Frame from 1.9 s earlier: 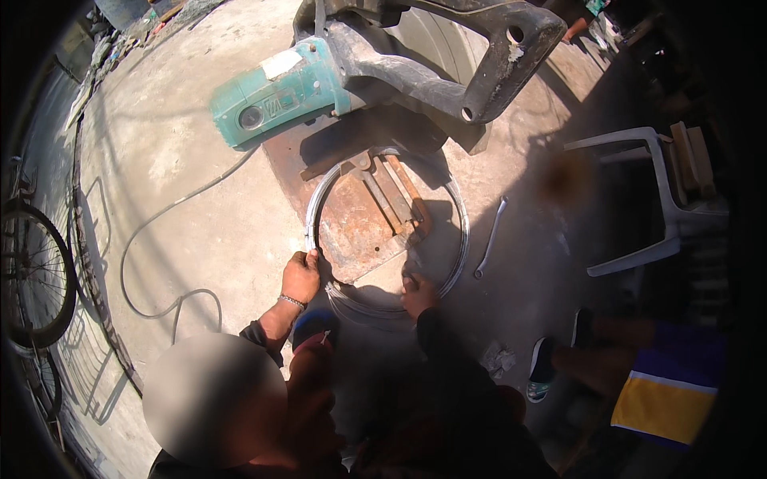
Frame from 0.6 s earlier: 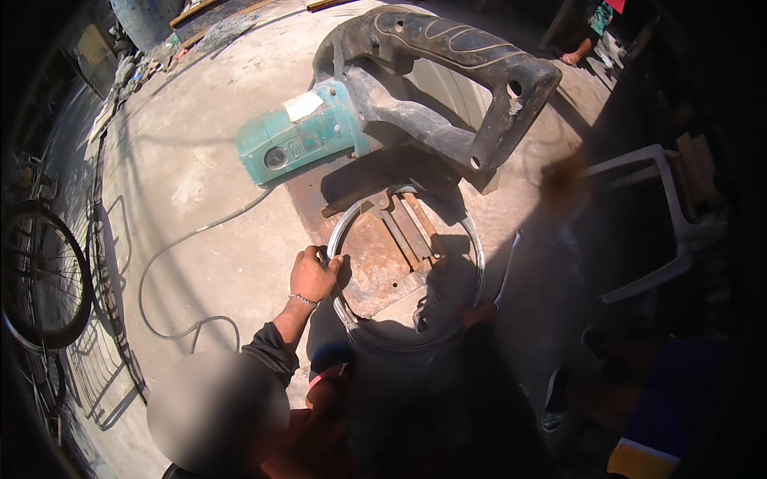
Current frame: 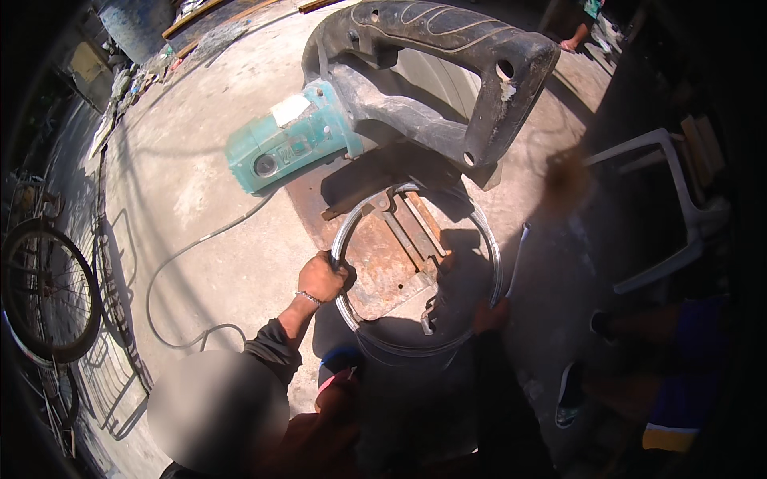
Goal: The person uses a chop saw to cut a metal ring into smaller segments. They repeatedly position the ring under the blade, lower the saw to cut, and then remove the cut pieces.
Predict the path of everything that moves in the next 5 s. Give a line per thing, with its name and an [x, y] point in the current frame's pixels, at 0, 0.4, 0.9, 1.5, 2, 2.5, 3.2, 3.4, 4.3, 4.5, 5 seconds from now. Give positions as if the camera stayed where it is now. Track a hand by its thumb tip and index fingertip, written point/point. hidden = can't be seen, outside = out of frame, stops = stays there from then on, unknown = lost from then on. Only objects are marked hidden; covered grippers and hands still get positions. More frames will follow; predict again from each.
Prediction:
left hand: [341, 270]/[329, 264] [338, 269]/[326, 264] [365, 249]/[357, 239] [380, 220]/[369, 197] [390, 219]/[385, 202] [348, 238]/[331, 233] [339, 291]/[332, 293] [336, 295]/[329, 297] [338, 283]/[330, 290] stops
right hand: [481, 301]/[497, 298] [480, 292]/[492, 295] [419, 282]/[432, 265] [445, 291]/[459, 280] [432, 303]/[443, 301] [462, 248]/[470, 241] [484, 241]/[488, 240] [481, 239]/[487, 238] [428, 203]/[433, 189] [408, 202]/[406, 194] [410, 202]/[406, 196]

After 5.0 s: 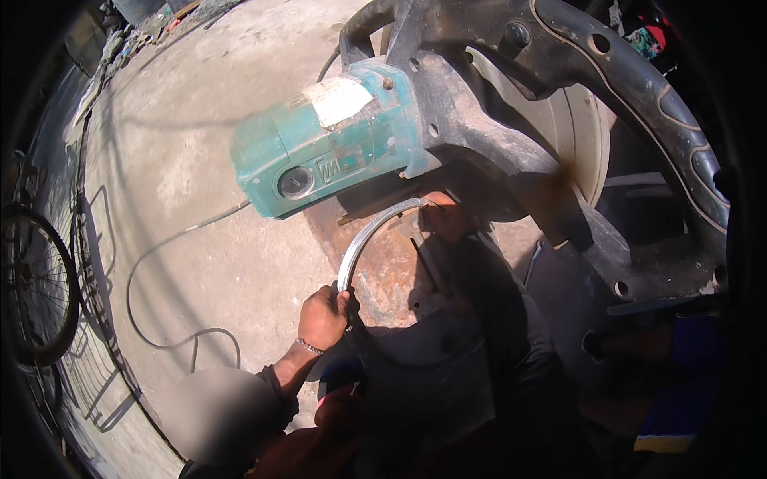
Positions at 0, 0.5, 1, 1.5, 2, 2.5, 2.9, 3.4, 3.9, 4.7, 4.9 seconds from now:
coiled silver wire ring: [419, 281] [426, 283] [433, 285] [494, 366] [525, 438] [520, 442] [519, 445] [508, 431] [436, 339] [426, 307] [428, 289]
left hand: [346, 291]/[336, 299] [352, 292]/[342, 299] [365, 278]/[350, 283] [401, 377]/[380, 343] [527, 447]/[539, 428] [513, 446]/[525, 430] [508, 446]/[521, 429] [505, 432]/[516, 409] [460, 321]/[460, 292] [388, 231]/[370, 228] [387, 217]/[369, 211]
right hand: [430, 207]/[425, 200] [434, 212]/[434, 199] [472, 215]/[473, 204] [539, 354]/[562, 308] [532, 434]/[543, 409] [528, 439]/[541, 418] [527, 446]/[539, 423] [522, 424]/[541, 387] [495, 335]/[491, 335] [517, 281]/[510, 288] [517, 268]/[512, 275]

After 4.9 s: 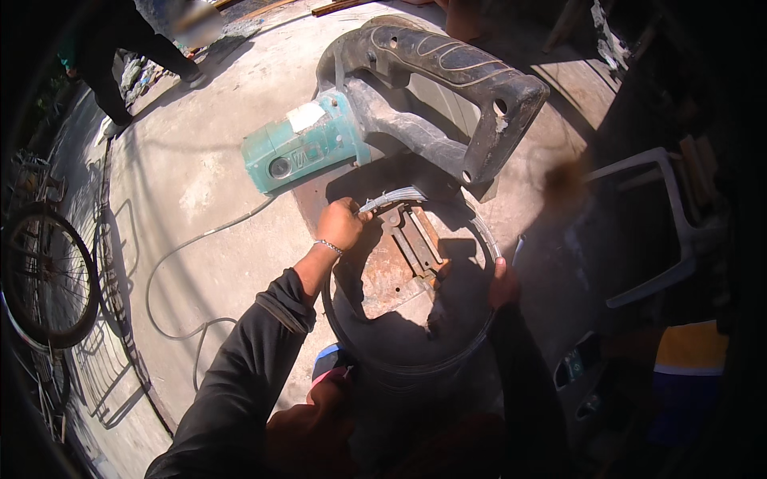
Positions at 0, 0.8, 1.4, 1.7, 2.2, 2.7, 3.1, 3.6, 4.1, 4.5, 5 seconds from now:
left hand: [369, 216]/[355, 213] [344, 290]/[336, 290] [350, 297]/[339, 301] [348, 298]/[337, 302] [349, 293]/[336, 300] stops
right hand: [498, 260]/[498, 270] [498, 265]/[495, 278] [495, 263]/[492, 273] [493, 262]/[492, 273] [489, 262]/[492, 274] [451, 312]/[451, 312] [427, 330]/[441, 323] [426, 274]/[437, 265] [451, 319]/[465, 313] [460, 312]/[468, 306] [432, 330]/[439, 322]

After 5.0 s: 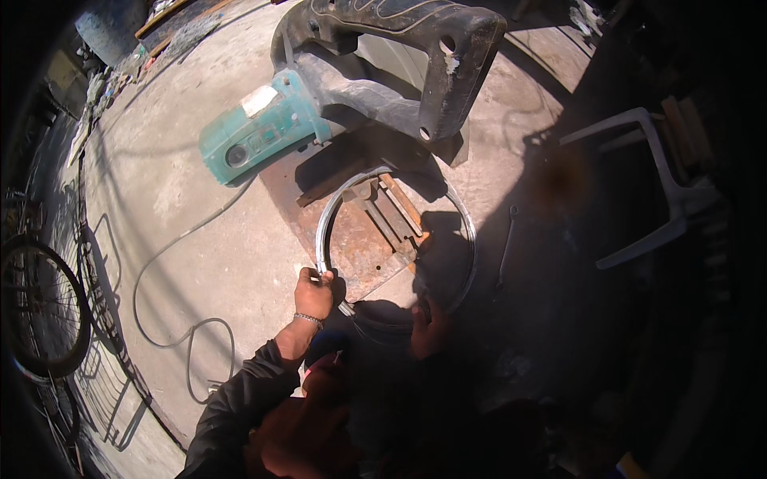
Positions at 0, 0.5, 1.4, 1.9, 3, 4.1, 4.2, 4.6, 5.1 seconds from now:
right hand: [421, 305]/[427, 295] [408, 304]/[413, 300] [422, 289]/[426, 285] [447, 277]/[454, 273] [437, 283]/[439, 282] [408, 302]/[414, 296] [423, 291]/[429, 286] [411, 294]/[414, 290] [436, 274]/[439, 274]

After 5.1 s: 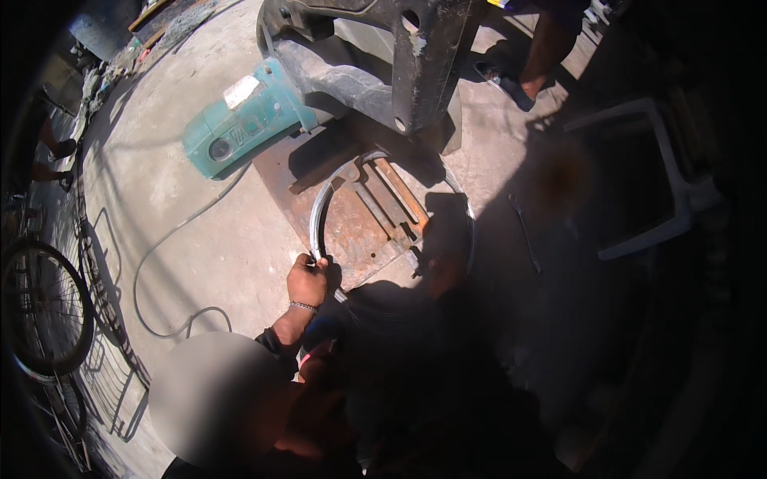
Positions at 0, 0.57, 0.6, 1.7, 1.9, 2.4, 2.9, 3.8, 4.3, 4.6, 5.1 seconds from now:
teal and black chop saw: [345, 93] [345, 93] [345, 93] [348, 147] [345, 146] [343, 140] [340, 123] [345, 106] stops
left hand: [324, 260]/[314, 265] [324, 261]/[316, 265] [327, 261]/[318, 264] [331, 254]/[319, 260] [333, 260]/[321, 273] [339, 264]/[333, 278] [337, 268]/[324, 271] [334, 270]/[323, 279] [332, 272]/[320, 274] [329, 271]/[319, 272] [326, 267]/[315, 267]
right hand: [431, 262]/[435, 261] [394, 298]/[403, 290] [396, 298]/[405, 290] [464, 207]/[476, 177] [461, 189]/[470, 158] [483, 184]/[478, 164] [457, 107]/[462, 92] [397, 294]/[402, 290] [437, 273]/[443, 266] [454, 265]/[472, 263] [454, 267]/[470, 268]

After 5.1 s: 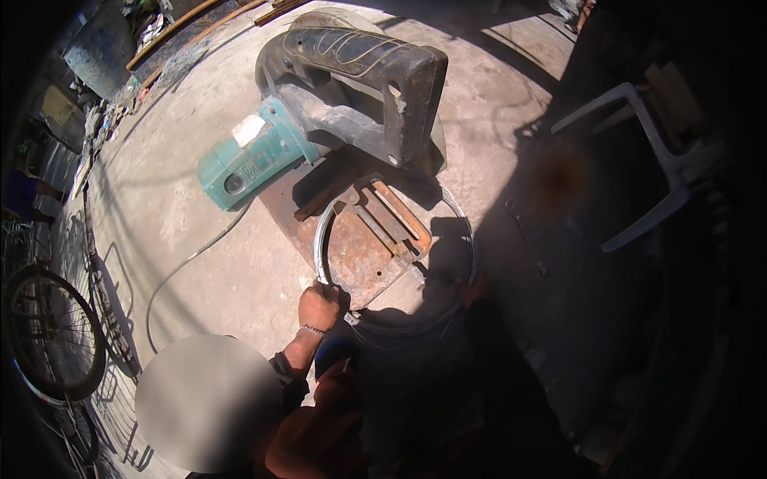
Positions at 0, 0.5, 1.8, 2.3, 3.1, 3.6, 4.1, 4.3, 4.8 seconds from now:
teal and black chop saw: [336, 129] [336, 129] [336, 129] [336, 129] [336, 129] [336, 129] [316, 125] [323, 119] [305, 123]
left hand: [335, 289]/[324, 290] [334, 217]/[317, 204] [335, 207]/[327, 209] [334, 206]/[327, 209] [335, 210]/[327, 209] [311, 272]/[298, 269] [286, 323]/[283, 329] [231, 325]/[232, 331] [165, 243]/[179, 256]
right hand: [461, 279]/[477, 279] [421, 296]/[442, 275] [435, 276]/[436, 278] [408, 303]/[412, 296] [414, 298]/[425, 291] outside [373, 95]/[387, 102] [373, 95]/[387, 101] [336, 90]/[347, 103]

